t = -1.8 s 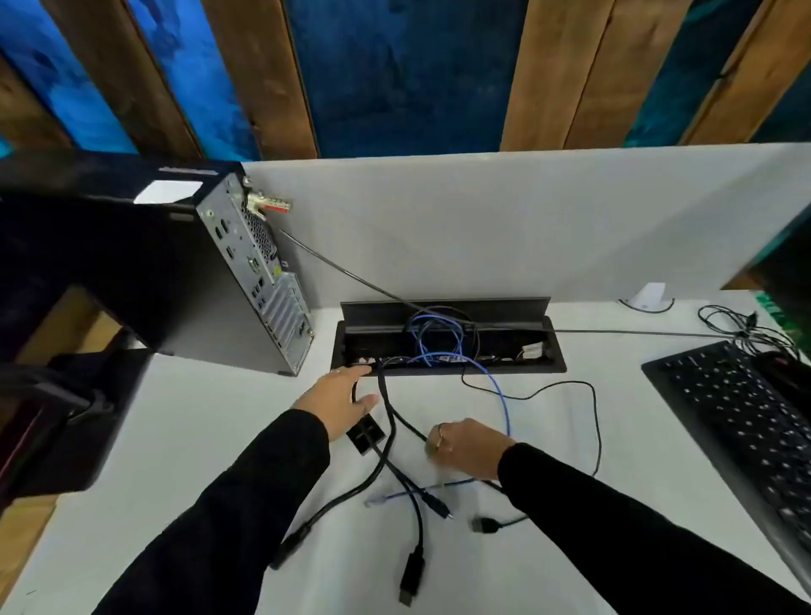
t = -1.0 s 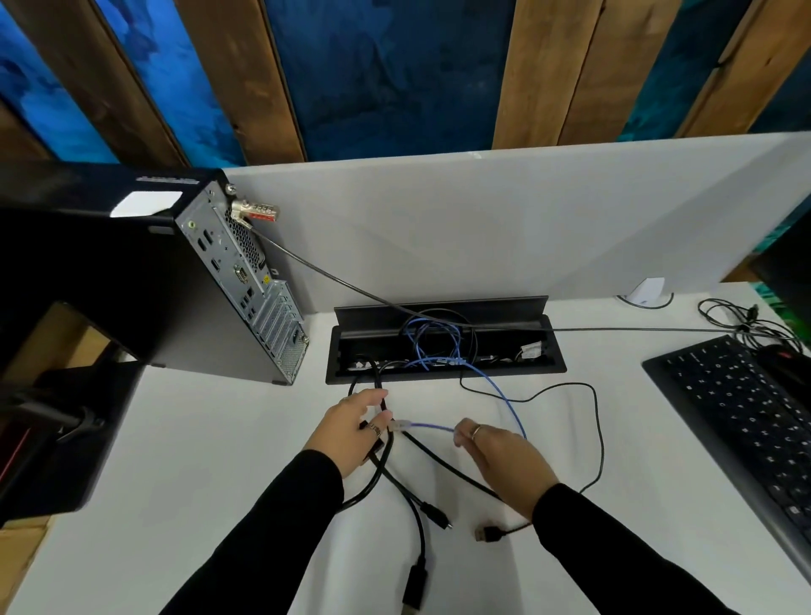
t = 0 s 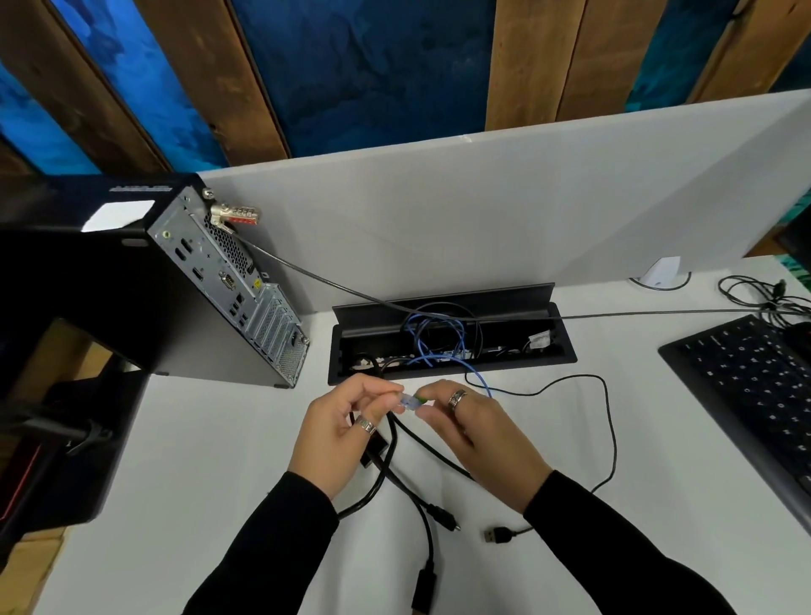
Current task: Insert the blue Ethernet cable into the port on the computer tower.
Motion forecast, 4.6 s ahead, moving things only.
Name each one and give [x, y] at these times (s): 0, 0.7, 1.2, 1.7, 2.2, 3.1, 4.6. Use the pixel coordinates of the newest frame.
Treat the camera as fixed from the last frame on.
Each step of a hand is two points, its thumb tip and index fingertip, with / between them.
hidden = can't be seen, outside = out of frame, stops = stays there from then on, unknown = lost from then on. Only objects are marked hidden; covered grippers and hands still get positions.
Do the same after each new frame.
blue Ethernet cable: [482, 379] [491, 400] [453, 394] [443, 378] [433, 374] [418, 371] [332, 388]
left hand: [398, 395]/[405, 392] [359, 398]/[363, 399] [302, 375]/[308, 368] [215, 225]/[230, 213] [217, 216]/[214, 166] [211, 203]/[212, 166] [211, 206]/[212, 167]
right hand: [415, 402]/[407, 400] [389, 406]/[377, 389] [331, 384]/[326, 373] [299, 327]/[304, 332] [272, 311]/[278, 303] [257, 301]/[258, 298] [293, 296]/[276, 295]

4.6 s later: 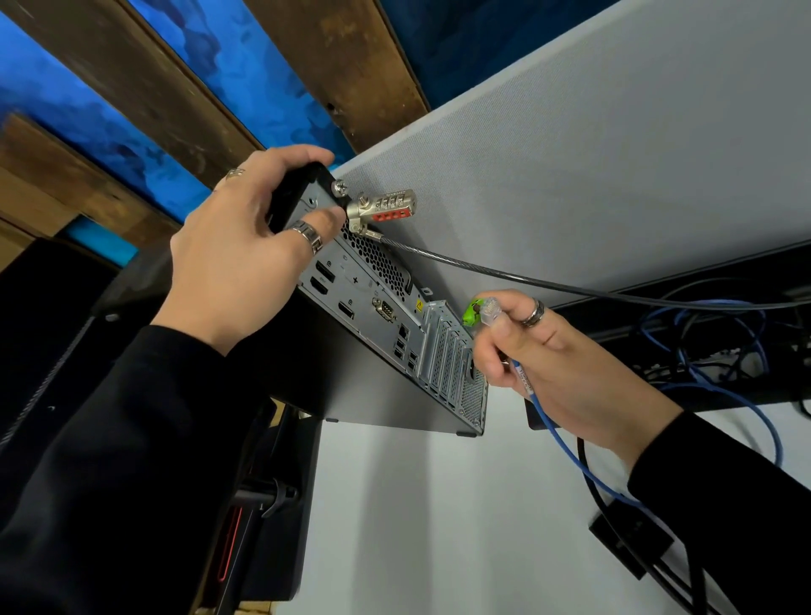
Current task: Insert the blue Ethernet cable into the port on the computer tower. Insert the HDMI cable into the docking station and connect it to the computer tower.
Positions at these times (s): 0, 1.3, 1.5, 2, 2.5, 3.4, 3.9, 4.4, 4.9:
blue Ethernet cable: [596, 479] [754, 415] [748, 414] [606, 477] [608, 476] [599, 466] stops
black square HDMI adapter with short lead: [630, 536] [630, 536] [630, 536] [630, 536] [630, 536] [630, 536] [630, 536] [682, 574] outside
thick black power cable: [698, 586] [698, 586] [698, 586] [698, 586] [698, 586] [698, 586] outside outside outside
left hand: [344, 203]/[337, 144] [344, 200]/[337, 146] [346, 197]/[336, 140] [353, 194]/[340, 135] [341, 192]/[333, 137] [491, 473]/[505, 418] outside outside outside
right hand: [486, 318]/[461, 321] [420, 339]/[427, 347] [419, 340]/[424, 345] [410, 333]/[419, 329] [398, 327]/[407, 306] [803, 591]/outside outside outside outside

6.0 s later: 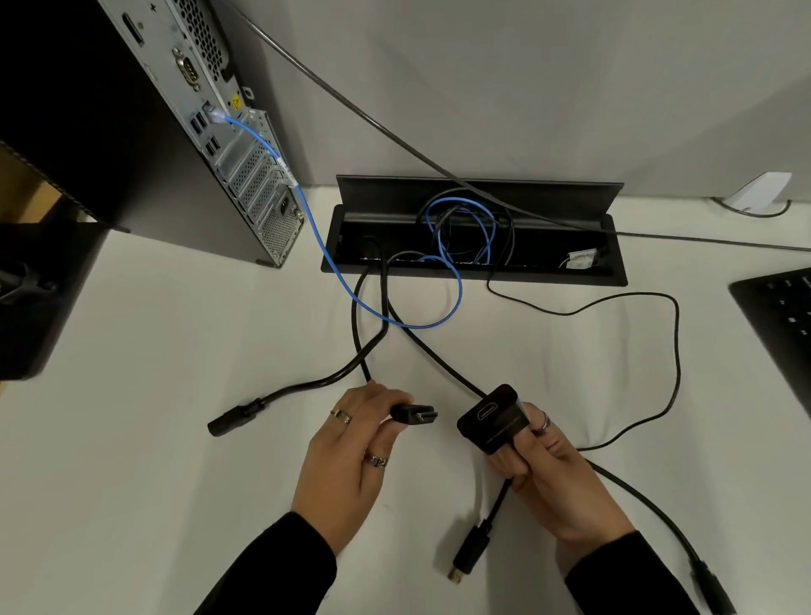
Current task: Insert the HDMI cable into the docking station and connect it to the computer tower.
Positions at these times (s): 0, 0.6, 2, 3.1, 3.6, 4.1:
black square HDMI adapter with short lead: [492, 420] [496, 398] [462, 338] [432, 358] [334, 350] [429, 339]
black HDMI cable: [364, 365] [360, 380] [326, 321] [320, 393] [271, 399] [248, 397]
thick black power cable: [342, 372] [342, 372] [342, 372] [342, 372] [342, 372] [322, 373]
left hand: [396, 408]/[413, 393] [360, 428]/[385, 406] [323, 403]/[351, 371] [271, 443]/[306, 425] [235, 376]/[275, 356] [328, 384]/[344, 375]
right hand: [514, 416]/[498, 423] [517, 419]/[494, 406] [464, 361]/[453, 352] [439, 385]/[422, 357] [343, 364]/[324, 336] [416, 354]/[417, 337]

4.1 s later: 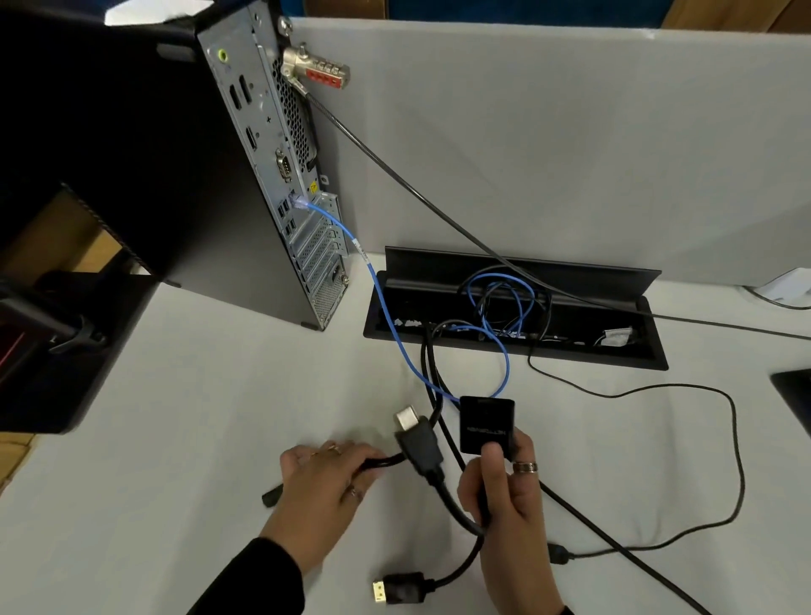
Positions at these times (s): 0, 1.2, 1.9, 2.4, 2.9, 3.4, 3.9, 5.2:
black square HDMI adapter with short lead: [487, 425] [532, 437] [633, 448] [641, 403] [564, 410] [652, 422] [670, 494] [699, 537]
thick black power cable: [387, 460] [301, 431] [280, 327] [327, 471] hidden hidden [488, 578] outside
long thick black HDMI cable: [583, 520] [583, 520] [583, 520] [583, 520] [583, 520] [583, 520] [583, 520] [545, 505]
left hand: [386, 467]/[399, 457] [245, 492]/[250, 442] [102, 310]/[214, 277] [326, 357]/[353, 346] [348, 380]/[372, 361] outside/[445, 558] outside [489, 473]/[442, 469]
right hand: [482, 445]/[474, 421] [543, 462]/[518, 435] [641, 467]/[621, 442] [648, 425]/[618, 394] [575, 439]/[551, 388] [655, 434]/[640, 416] [675, 503]/[661, 485] [708, 554]/[699, 524]

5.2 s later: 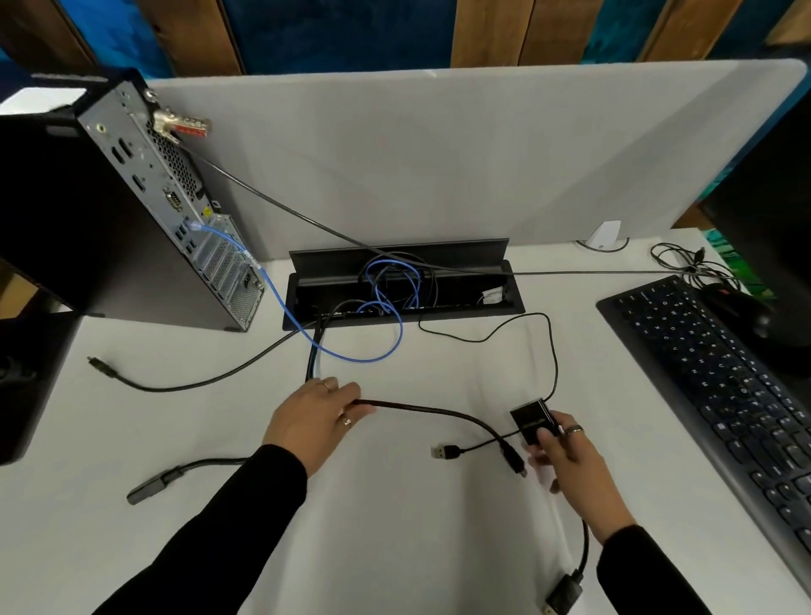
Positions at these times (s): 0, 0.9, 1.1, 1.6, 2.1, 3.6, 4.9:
black square HDMI adapter with short lead: [535, 421] [461, 335] [445, 304] [438, 318] [440, 391] [320, 337] [336, 366]
black HDMI cable: [215, 379] [215, 379] [215, 379] [215, 379] [187, 369] hidden outside
long thick black HDMI cable: [393, 406] [343, 378] [337, 394] [321, 418] [407, 443] stops
left hand: [375, 405]/[347, 413] [282, 393]/[270, 419] [299, 413]/[275, 434] [302, 408]/[307, 406] [152, 362]/[122, 355] [192, 366]/[250, 355] [216, 399]/[284, 421]
right hand: [539, 430]/[536, 413] [461, 350]/[447, 355] [448, 323]/[442, 339] [442, 328]/[437, 336] [447, 396]/[437, 390] [336, 358]/[320, 342] [347, 376]/[333, 362]

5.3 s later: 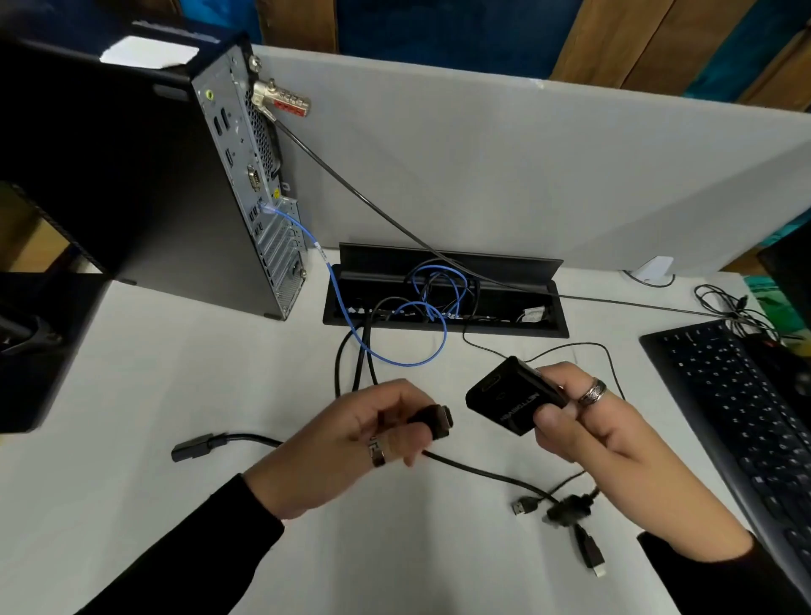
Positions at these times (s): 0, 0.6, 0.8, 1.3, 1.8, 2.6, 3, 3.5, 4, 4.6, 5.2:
black square HDMI adapter with short lead: [513, 396] [523, 430] [520, 427] [516, 427] [504, 423] [503, 423] [509, 428] [513, 433] [508, 433] [499, 434] [492, 426]
black HDMI cable: [428, 421] [442, 427] [441, 426] [444, 422] [441, 419] [442, 414] [450, 419] [457, 425] [453, 425] [454, 423] [449, 412]
left hand: [439, 436]/[445, 440] [459, 425]/[457, 410] [456, 428]/[458, 410] [447, 426]/[455, 401] [444, 417]/[446, 395] [443, 412]/[444, 393] [450, 418]/[451, 397] [451, 421]/[454, 398] [448, 415]/[452, 394] [428, 400]/[450, 394] [445, 401]/[450, 387]
right hand: [561, 417]/[519, 403] [551, 441]/[514, 409] [560, 451]/[518, 417] [544, 457]/[507, 419] [523, 439]/[501, 409] [525, 440]/[497, 414] [523, 449]/[503, 410] [528, 448]/[506, 412] [525, 441]/[507, 408] [516, 457]/[496, 416] [505, 436]/[488, 406]

